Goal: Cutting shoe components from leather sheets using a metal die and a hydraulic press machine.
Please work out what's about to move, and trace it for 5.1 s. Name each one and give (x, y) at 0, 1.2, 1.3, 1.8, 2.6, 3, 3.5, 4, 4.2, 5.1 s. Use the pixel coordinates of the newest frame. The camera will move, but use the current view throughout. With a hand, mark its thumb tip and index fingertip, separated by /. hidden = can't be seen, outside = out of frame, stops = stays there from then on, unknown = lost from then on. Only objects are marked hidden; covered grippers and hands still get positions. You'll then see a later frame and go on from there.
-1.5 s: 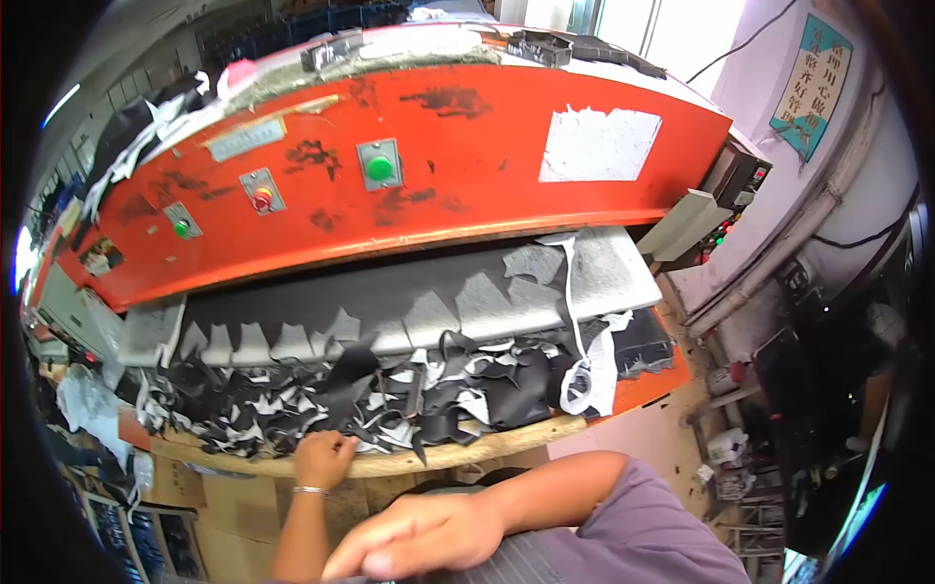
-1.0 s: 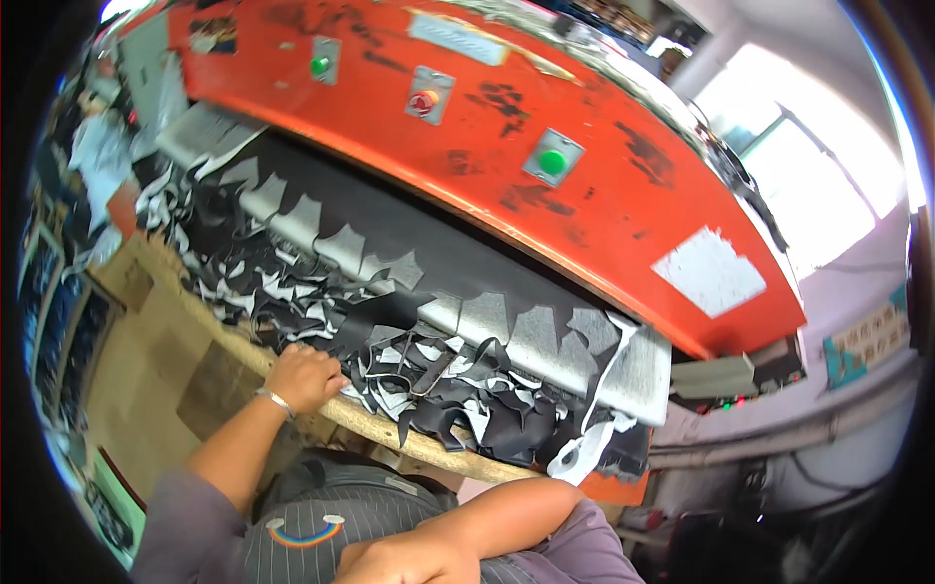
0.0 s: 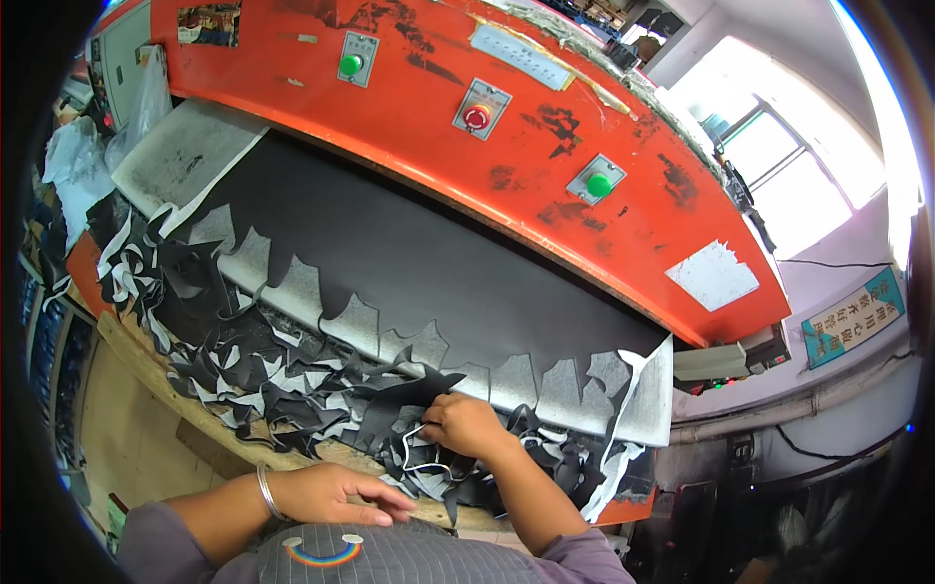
metal cutting die: (427, 447) (532, 406) (531, 403) (534, 404) (554, 402) (562, 347) (544, 326) stops
left hand: (387, 524)/(410, 509) outside outside outside outside (528, 441)/(533, 432) (528, 400)/(527, 380) (528, 403)/(525, 380) (528, 404)/(526, 381) (507, 414)/(510, 400)
right hand: (425, 432)/(431, 423) (545, 396)/(541, 390) (544, 396)/(539, 389) (522, 429)/(549, 405) (552, 428)/(557, 421) (565, 372)/(571, 363) (552, 349)/(556, 336) (558, 355)/(565, 342) stops

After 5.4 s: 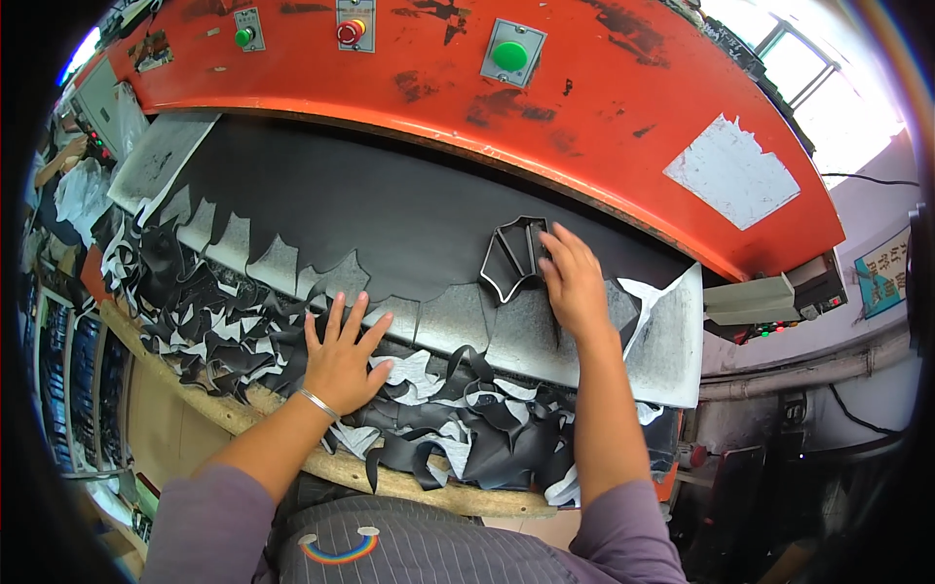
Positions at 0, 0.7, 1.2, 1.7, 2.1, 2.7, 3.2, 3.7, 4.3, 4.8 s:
metal cutting die: (516, 258) (516, 246) (514, 255) (513, 255) (513, 254) (514, 252) (516, 255) (491, 266) stops
left hand: (389, 370)/(386, 324) (380, 409)/(377, 370) (459, 377)/(457, 336) (492, 354)/(486, 310) (488, 358)/(483, 307) (491, 358)/(478, 293) (492, 351)/(478, 290) (217, 139)/(202, 136) (185, 93)/(160, 99) (393, 467)/(390, 461)
right hand: (542, 262)/(543, 235) (540, 235)/(546, 246) (525, 278)/(542, 241) (521, 291)/(538, 260) (519, 290)/(538, 261) (529, 289)/(537, 255) (527, 284)/(536, 252) (485, 159)/(511, 143) (456, 193)/(491, 195) (385, 492)/(419, 459)

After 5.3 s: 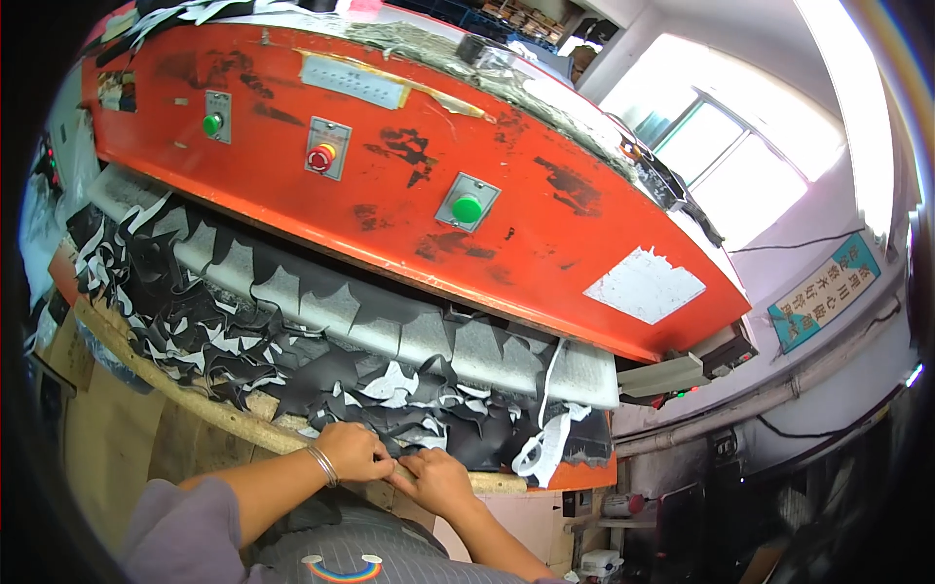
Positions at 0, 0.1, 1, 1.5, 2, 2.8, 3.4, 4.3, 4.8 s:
metal cutting die: (462, 310) (462, 310) (471, 360) (528, 411) (507, 313) stops
black cut leather piece: hidden hidden (444, 360) (428, 455) stops
left hand: (389, 468)/(380, 463) (388, 472)/(375, 467) (453, 331)/(446, 318) (452, 431)/(442, 418) (468, 345)/(470, 325) (469, 356)/(472, 340) (465, 349)/(474, 334) (456, 342)/(467, 328) (453, 342)/(464, 329)
right hand: (390, 476)/(405, 459) (394, 475)/(404, 462) (464, 356)/(488, 324) (525, 408)/(537, 387) (497, 341)/(485, 333) (511, 338)/(534, 309) stops

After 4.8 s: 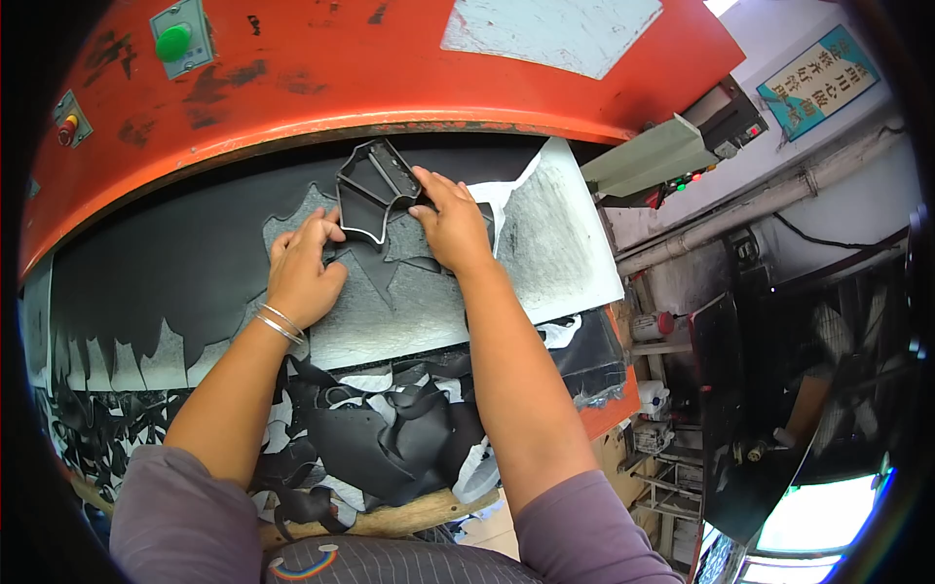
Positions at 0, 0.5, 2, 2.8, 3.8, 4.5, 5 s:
metal cutting die: (377, 190) (374, 188) (349, 208) (349, 208) (349, 208) (384, 306) (472, 498)
cut leather piece with pale grey backing: hidden hidden hidden hidden hidden (346, 330) (424, 504)
left hand: (328, 268)/(332, 242) (323, 265)/(327, 237) (115, 234)/(103, 223) unknown
right hand: (412, 209)/(416, 170) (410, 206)/(414, 166) (336, 179)/(352, 124) (145, 252)/(179, 196) (336, 537)/(337, 498) (361, 314)/(378, 289) (472, 504)/(459, 460)

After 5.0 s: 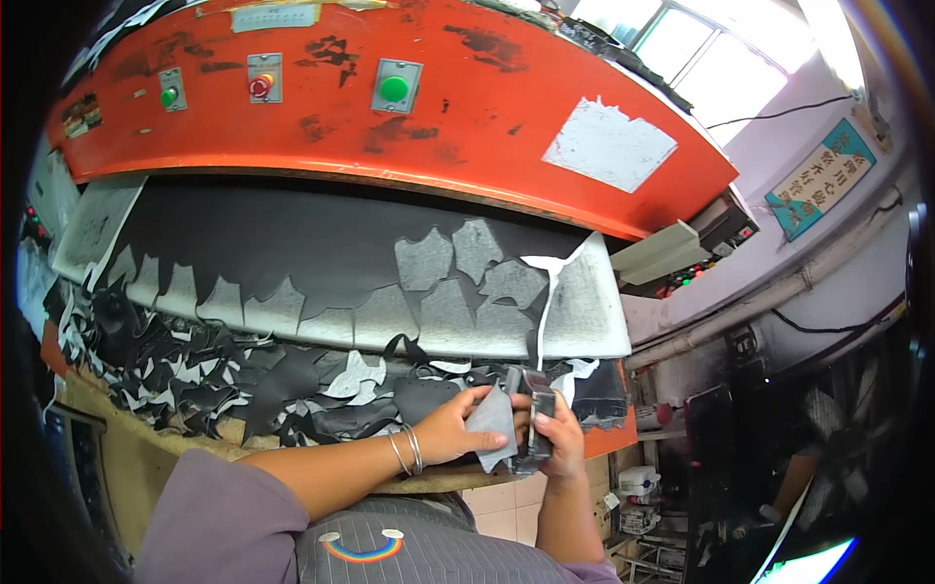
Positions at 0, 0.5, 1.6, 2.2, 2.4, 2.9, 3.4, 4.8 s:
metal cutting die: (532, 419) (512, 334) (373, 270) (361, 263) (372, 260) stops
cut leather piece with pale grey backing: (492, 426) (280, 385) (256, 367) stops
left hand: (501, 434)/(492, 391) (292, 404)/(272, 351) (330, 330)/(320, 275) (355, 324)/(325, 261) (364, 320)/(335, 260) (350, 317)/(325, 258) (343, 322)/(319, 264) (338, 323)/(323, 261)
right hand: (535, 415)/(526, 388) (500, 330)/(497, 323) (408, 295)/(432, 265) (395, 300)/(415, 260) (398, 296)/(415, 265) (391, 296)/(411, 260) (387, 297)/(406, 261) (398, 298)/(418, 260)

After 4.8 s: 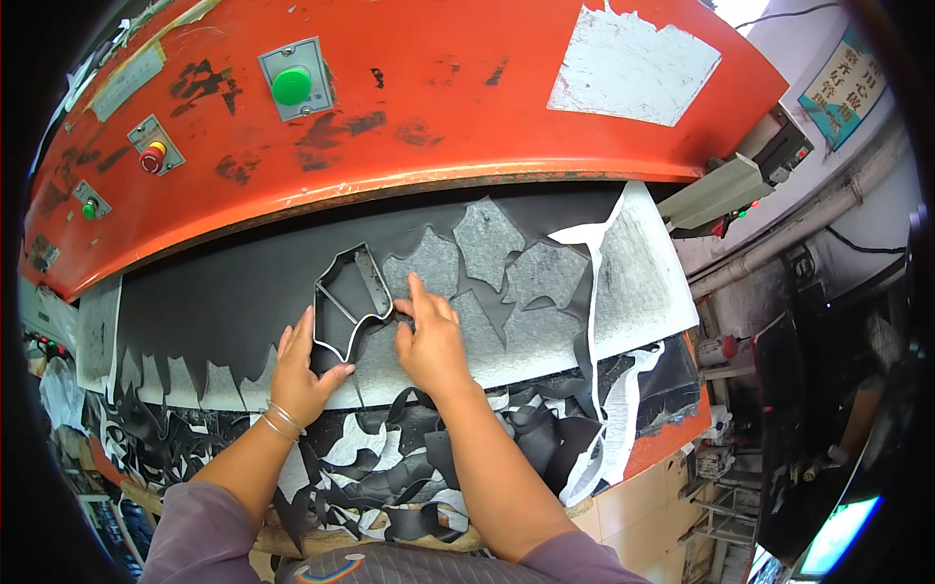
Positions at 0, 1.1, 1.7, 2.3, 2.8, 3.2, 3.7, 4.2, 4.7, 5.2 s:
metal cutting die: (352, 301) (276, 335) (276, 335) (276, 335) (276, 335) (276, 335) (306, 328) (359, 389) (327, 393) (247, 330)
black cut leather piece: hidden hidden hidden hidden hidden hidden hidden (334, 340) (357, 479) (327, 490)
left hand: (345, 374)/(306, 309) (257, 369)/(247, 342) (61, 298)/(56, 303) (87, 311)/(63, 310) (317, 543)/(322, 523) (310, 537)/(320, 517) (279, 397)/(292, 381) (370, 354)/(385, 339) (357, 475)/(352, 469) (251, 420)/(235, 388)
right hand: (405, 328)/(416, 276) (483, 462)/(492, 423) (310, 210)/(338, 178) (318, 304)/(349, 262) (367, 566)/(364, 526) (375, 563)/(371, 530) (311, 349)/(343, 293) (383, 361)/(385, 345) (329, 359)/(341, 337) (237, 323)/(262, 291)

